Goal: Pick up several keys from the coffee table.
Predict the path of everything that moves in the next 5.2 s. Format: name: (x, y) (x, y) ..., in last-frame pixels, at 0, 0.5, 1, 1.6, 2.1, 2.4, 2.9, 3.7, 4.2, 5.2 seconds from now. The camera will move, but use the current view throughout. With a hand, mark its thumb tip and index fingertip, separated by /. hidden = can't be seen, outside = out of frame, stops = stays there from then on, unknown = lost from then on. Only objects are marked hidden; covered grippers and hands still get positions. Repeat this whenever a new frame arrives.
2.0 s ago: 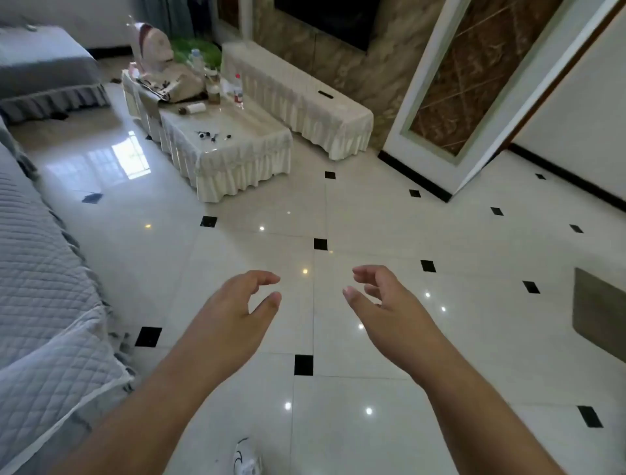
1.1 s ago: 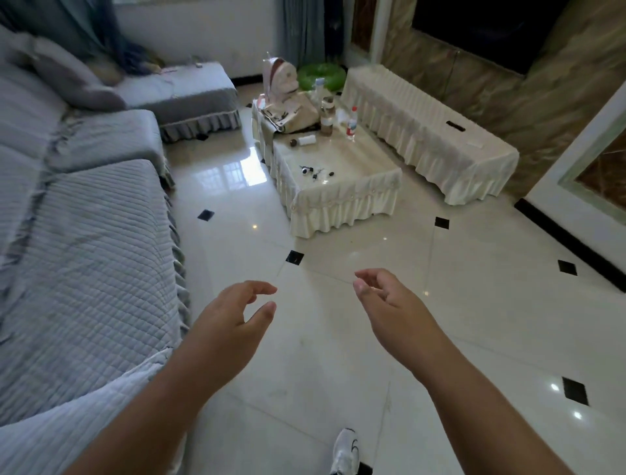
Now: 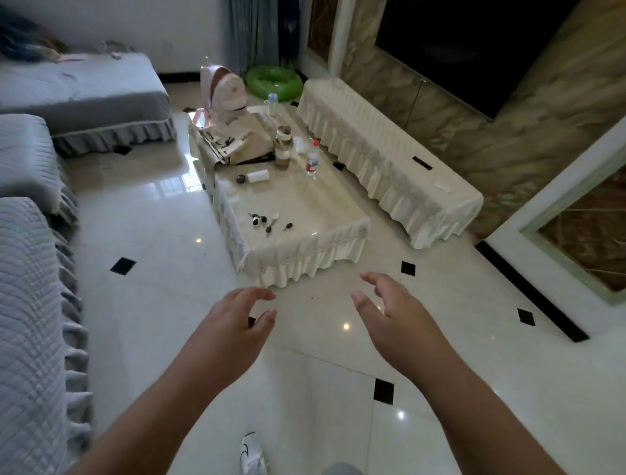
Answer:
bunch of black-headed keys: (258, 219) (258, 219) (258, 219) (258, 219) (258, 219) (258, 219) (258, 219) (259, 218) (261, 204) (253, 193)
left hand: (274, 307)/(278, 294) (278, 209)/(276, 203) (293, 153)/(287, 150) (272, 143)/(270, 142) (263, 153)/(260, 155) (264, 171)/(261, 172) (264, 200)/(261, 199) (268, 216)/(263, 217) (263, 201)/(261, 200) (253, 189)/(256, 188)
right hand: (357, 289)/(361, 270) (346, 207)/(347, 199) (341, 150)/(337, 147) (307, 135)/(307, 135) (289, 153)/(288, 154) (286, 167)/(286, 169) (283, 194)/(283, 194) (278, 200)/(277, 200) (277, 198)/(276, 197) (284, 219)/(281, 219)

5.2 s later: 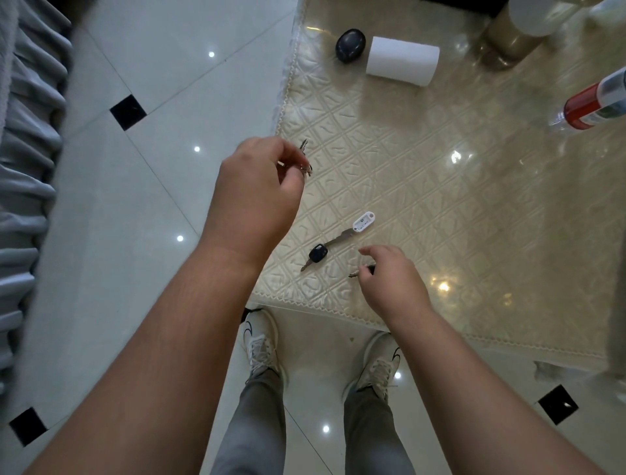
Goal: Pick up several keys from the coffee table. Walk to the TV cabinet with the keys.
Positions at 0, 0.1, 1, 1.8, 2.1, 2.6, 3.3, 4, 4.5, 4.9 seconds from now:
bunch of black-headed keys: (305, 160) (310, 173) (361, 174) hidden hidden hidden hidden hidden hidden hidden
single black-headed key: (367, 270) (367, 269) (418, 250) hidden hidden hidden hidden hidden hidden hidden
left hand: (295, 163)/(310, 161) (300, 161)/(314, 154) (352, 144)/(375, 129) unknown
right hand: (364, 265)/(362, 247) (369, 273)/(364, 256) (427, 257)/(416, 244) unknown

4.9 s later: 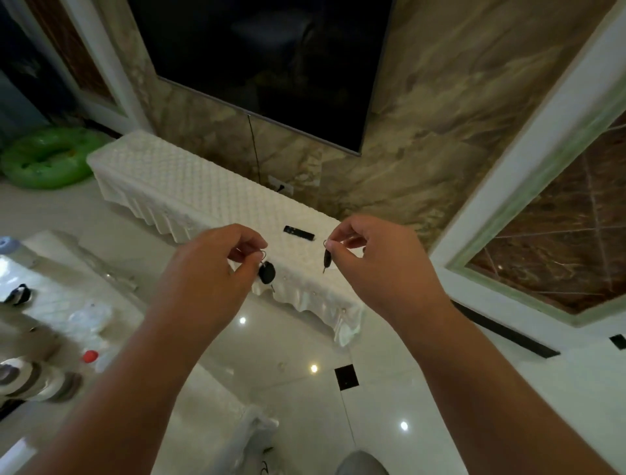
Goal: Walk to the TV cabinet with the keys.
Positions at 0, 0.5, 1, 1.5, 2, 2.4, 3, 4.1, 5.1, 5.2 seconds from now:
bunch of black-headed keys: (266, 271) (256, 186) (215, 198) (122, 164) (68, 130) (29, 81) outside outside (17, 0) (21, 7)
single black-headed key: (327, 259) (283, 174) (243, 177) (149, 149) (98, 123) (58, 88) (17, 68) outside (42, 16) (44, 21)
left hand: (259, 255)/(266, 248) (239, 177)/(242, 167) (200, 189)/(199, 178) (109, 157)/(110, 149) (54, 126)/(54, 117) (16, 77)/(15, 70) outside outside (19, 0)/outside (24, 5)/(26, 4)
right hand: (329, 238)/(328, 242) (278, 155)/(278, 156) (233, 164)/(234, 165) (141, 139)/(142, 140) (88, 112)/(89, 113) (47, 77)/(48, 79) (8, 57)/(12, 59) outside (46, 14)/(48, 17) (50, 21)/(50, 23)

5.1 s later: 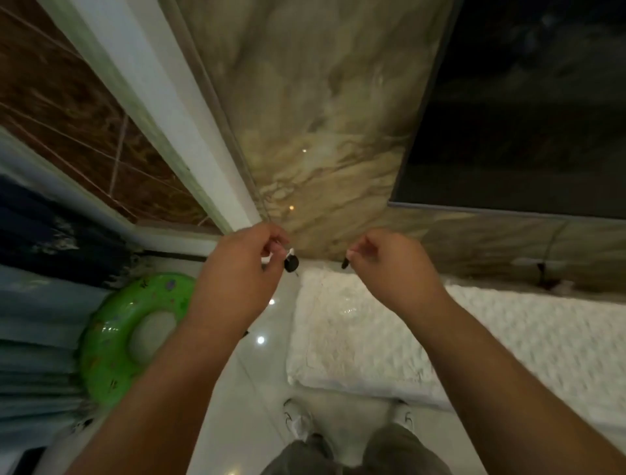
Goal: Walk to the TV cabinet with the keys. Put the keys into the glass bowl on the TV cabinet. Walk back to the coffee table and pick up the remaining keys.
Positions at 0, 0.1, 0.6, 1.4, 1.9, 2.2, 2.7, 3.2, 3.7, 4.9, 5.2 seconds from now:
bunch of black-headed keys: (291, 261) (298, 270) (325, 298) (331, 283) (337, 295) (342, 290) (345, 299) (349, 312) (348, 318) (348, 318) hidden
single black-headed key: (345, 262) (357, 275) (376, 307) (359, 311) (355, 316) (353, 321) (351, 316) (351, 316) hidden hidden hidden
left hand: (279, 251)/(288, 245) (285, 254)/(294, 249) (315, 278)/(323, 272) (326, 277)/(332, 272) (333, 288)/(337, 284) (339, 286)/(343, 282) (343, 295)/(345, 291) (345, 308)/(347, 304) (346, 306)/(346, 297) outside outside
right hand: (351, 252)/(353, 255) (366, 266)/(365, 270) (381, 296)/(381, 301) (370, 309)/(363, 309) (362, 315)/(357, 316) (360, 318)/(357, 320) (357, 310)/(361, 304) (358, 309)/(367, 302) (362, 304)/(370, 299) outside unknown

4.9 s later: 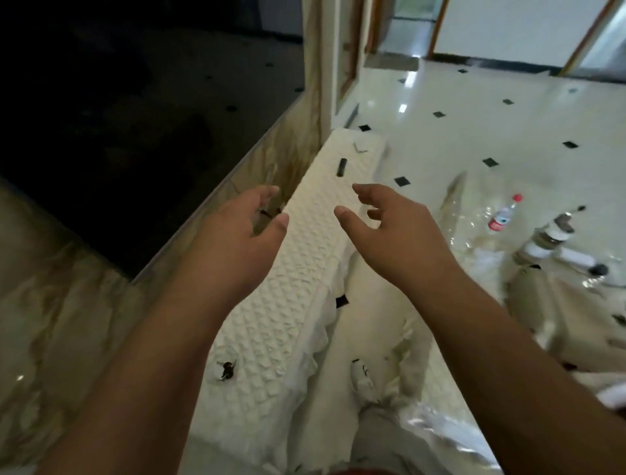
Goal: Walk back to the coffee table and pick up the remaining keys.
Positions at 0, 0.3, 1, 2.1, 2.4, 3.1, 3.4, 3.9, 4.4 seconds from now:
left hand: (286, 211)/(277, 183) (415, 230)/(407, 202) (467, 176)/(466, 155) (421, 68)/(425, 60) (444, 53)/(446, 48) (471, 22)/(473, 18) (465, 4)/(467, 1) outside outside
right hand: (338, 204)/(354, 178) (478, 245)/(489, 226) (557, 189)/(562, 177) (478, 81)/(485, 78) (491, 69)/(496, 66) (509, 35)/(514, 31) (503, 11)/(508, 7) (495, 4)/(499, 2) outside

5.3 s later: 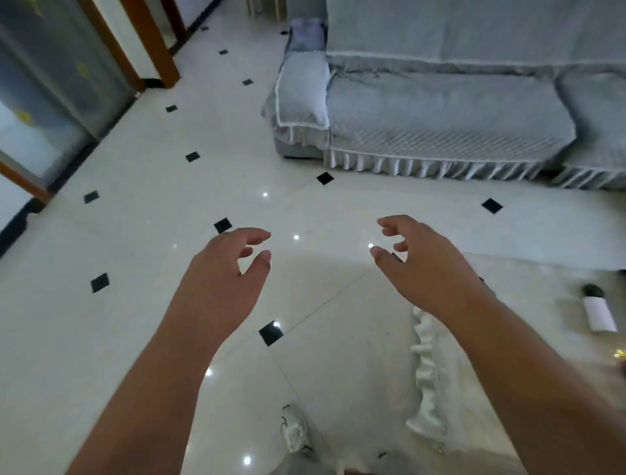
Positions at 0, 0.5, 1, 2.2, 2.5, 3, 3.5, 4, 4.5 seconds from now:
left hand: (266, 251)/(271, 233) (294, 204)/(304, 187) (330, 152)/(340, 141) (493, 81)/(507, 83) (520, 119)/(534, 124) (587, 178)/(595, 186) (561, 236)/(570, 242) (514, 263)/(518, 268) (498, 281)/(502, 283)
right hand: (374, 246)/(379, 219) (392, 230)/(407, 210) (399, 174)/(413, 162) (504, 136)/(526, 138) (523, 176)/(545, 184) (587, 226)/(603, 235) (544, 268)/(554, 276) (510, 288)/(517, 293) (507, 304)/(518, 310)

